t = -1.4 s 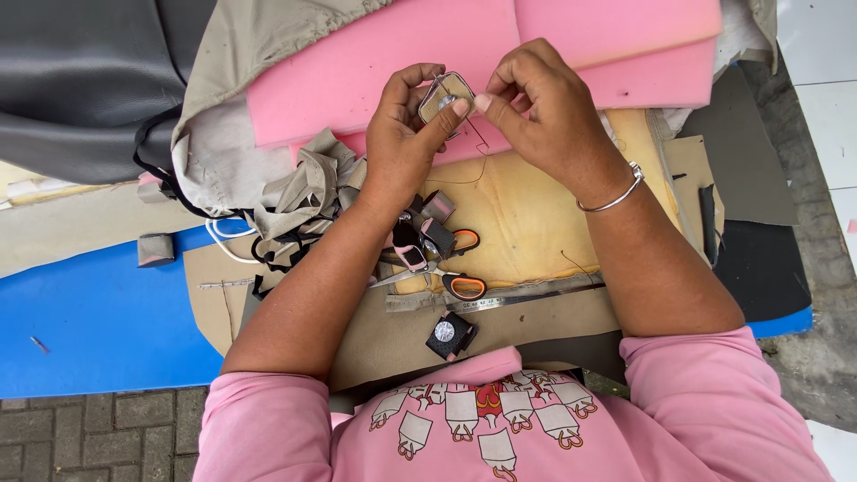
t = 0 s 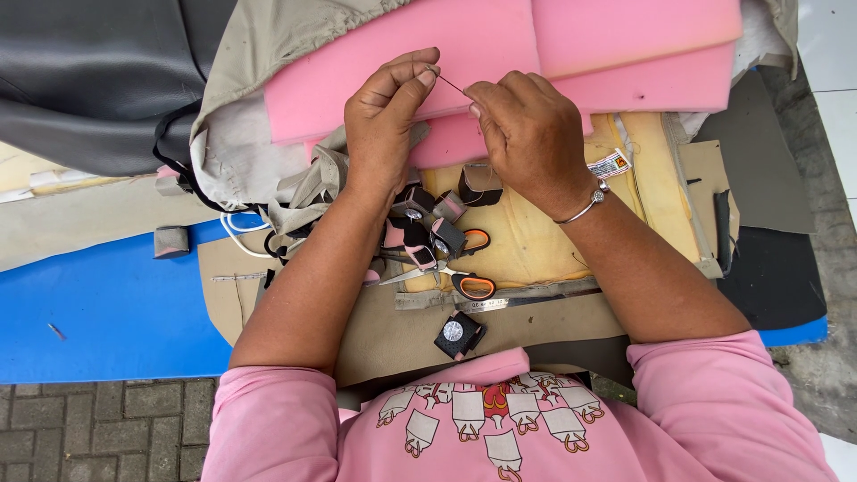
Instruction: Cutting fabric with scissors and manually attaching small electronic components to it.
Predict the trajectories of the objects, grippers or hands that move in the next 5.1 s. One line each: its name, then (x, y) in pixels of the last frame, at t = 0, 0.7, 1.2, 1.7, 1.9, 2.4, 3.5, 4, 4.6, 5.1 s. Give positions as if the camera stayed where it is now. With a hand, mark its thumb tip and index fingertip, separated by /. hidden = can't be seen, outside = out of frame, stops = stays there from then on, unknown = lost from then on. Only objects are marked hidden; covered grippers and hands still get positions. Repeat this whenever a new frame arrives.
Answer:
left hand: (431, 79)/(433, 71) (425, 87)/(431, 76) (426, 85)/(428, 81) (386, 47)/(413, 84) (421, 66)/(431, 51) (426, 78)/(427, 71) (416, 92)/(416, 85) (355, 50)/(373, 79) (434, 82)/(435, 84) (417, 83)/(425, 93)
right hand: (478, 101)/(471, 92) (470, 115)/(465, 114) (472, 129)/(462, 129) (473, 124)/(463, 124) (475, 113)/(466, 111) (481, 102)/(478, 106) (479, 107)/(481, 109) (495, 97)/(494, 104) (489, 106)/(486, 110) (476, 111)/(480, 116)

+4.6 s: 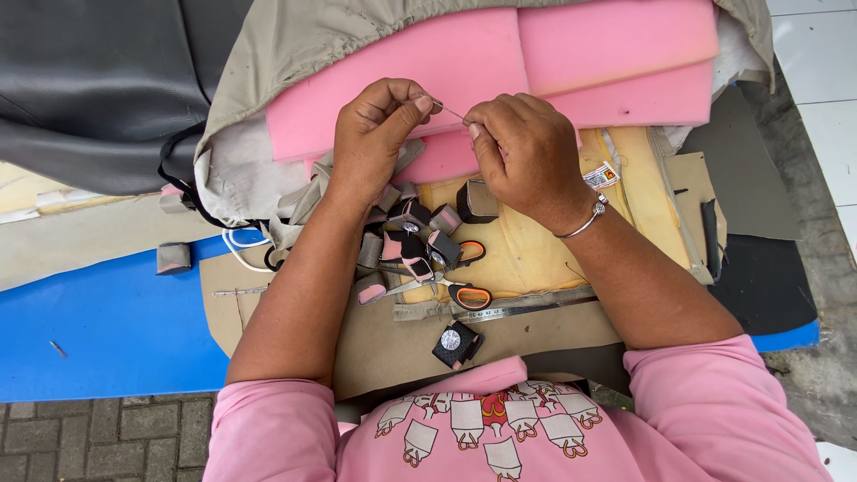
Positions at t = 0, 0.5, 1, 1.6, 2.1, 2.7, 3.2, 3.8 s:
beige and black fabric cube with silver disc: (477, 201) (477, 201) (477, 201) (462, 140) (393, 80) (416, 84) (426, 92) (437, 103)
long sewing needle with thread: (451, 112) (446, 119) (514, 43) hidden hidden (458, 102) (457, 105) (457, 118)
left hand: (426, 103)/(427, 104) (411, 104)/(418, 113) (474, 175)/(455, 192) (462, 139)/(461, 135) (369, 66)/(380, 43) (414, 91)/(398, 51) (424, 97)/(411, 65) (435, 108)/(429, 74)
right hand: (478, 125)/(476, 128) (466, 130)/(470, 133) (532, 77)/(523, 81) (786, 25)/(772, 24) unknown

